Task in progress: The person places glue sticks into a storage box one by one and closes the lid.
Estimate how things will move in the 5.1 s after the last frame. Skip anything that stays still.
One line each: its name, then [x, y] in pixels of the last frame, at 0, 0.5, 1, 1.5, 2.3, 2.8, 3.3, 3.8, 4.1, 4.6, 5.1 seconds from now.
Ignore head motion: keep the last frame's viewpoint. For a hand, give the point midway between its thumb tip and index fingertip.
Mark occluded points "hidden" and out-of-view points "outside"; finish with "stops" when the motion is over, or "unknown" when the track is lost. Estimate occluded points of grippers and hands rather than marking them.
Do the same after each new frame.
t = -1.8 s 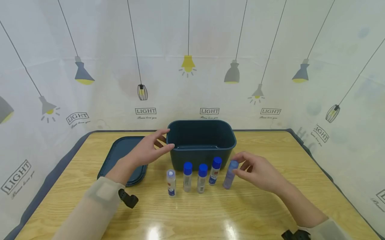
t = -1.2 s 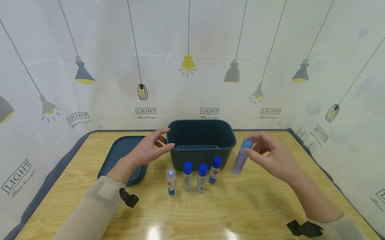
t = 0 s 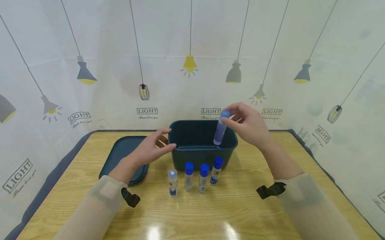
translucent glue stick with light blue cap: [221, 128] [208, 132] [197, 135] [191, 138] [187, 138] stops
right hand: [222, 116] [207, 123] [198, 127] [191, 130] [188, 131] [188, 130] [192, 120] [218, 137] [221, 155] [218, 162] [219, 163]

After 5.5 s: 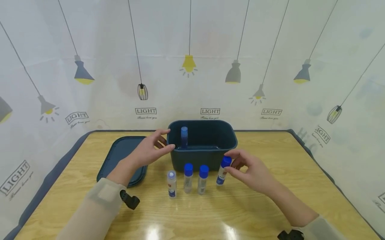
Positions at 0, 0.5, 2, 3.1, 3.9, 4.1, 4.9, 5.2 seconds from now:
blue-capped glue stick with blue and red label: [223, 171] [230, 147] [200, 136] [196, 137] stops
right hand: [224, 161] [233, 133] [200, 128] [197, 128] [215, 140] [216, 149] [205, 170] [203, 173]

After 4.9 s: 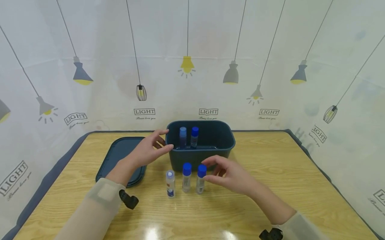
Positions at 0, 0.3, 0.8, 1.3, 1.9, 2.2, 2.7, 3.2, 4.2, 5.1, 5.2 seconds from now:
clear blue-capped glue stick with barcode: [201, 179] [201, 179] [201, 179] [206, 178] [215, 161] [218, 145] [217, 131] [215, 131] [209, 134] [208, 137] [208, 138]
right hand: [203, 169] [201, 172] [200, 172] [205, 170] [216, 153] [221, 138] [220, 123] [214, 125] [209, 126] [208, 130] [208, 129]

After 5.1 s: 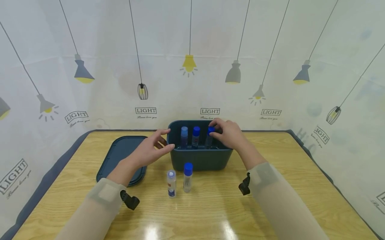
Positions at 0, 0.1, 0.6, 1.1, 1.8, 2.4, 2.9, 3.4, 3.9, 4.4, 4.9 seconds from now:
clear glue stick with blue cap: [188, 177] [188, 177] [188, 177] [188, 177] [188, 177] [188, 177] [188, 177] [188, 177] [192, 174] [200, 150] [209, 135]
right hand: [210, 130] [210, 129] [210, 128] [210, 128] [216, 122] [204, 151] [191, 164] [188, 168] [193, 163] [207, 143] [216, 130]

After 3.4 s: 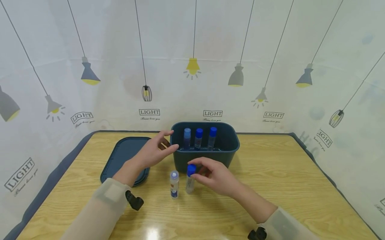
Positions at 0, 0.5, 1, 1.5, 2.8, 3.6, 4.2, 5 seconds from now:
clear glue stick with blue cap: [191, 179] [194, 175] [203, 151] [212, 137] [190, 142] [190, 146] stops
right hand: [191, 169] [196, 164] [210, 145] [219, 132] [190, 137] [190, 142] [189, 140] [185, 138]

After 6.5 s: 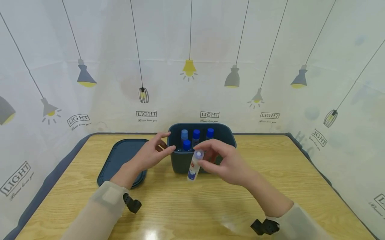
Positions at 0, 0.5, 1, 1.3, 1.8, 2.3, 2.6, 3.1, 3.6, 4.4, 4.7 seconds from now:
glue stick with clear whitish cap: [195, 165] [216, 135] [210, 137] [204, 139] [201, 143] [200, 146] stops
right hand: [197, 155] [219, 124] [211, 127] [204, 132] [200, 137] [200, 141] [200, 142] [199, 143] [199, 142] [199, 142] [200, 138]

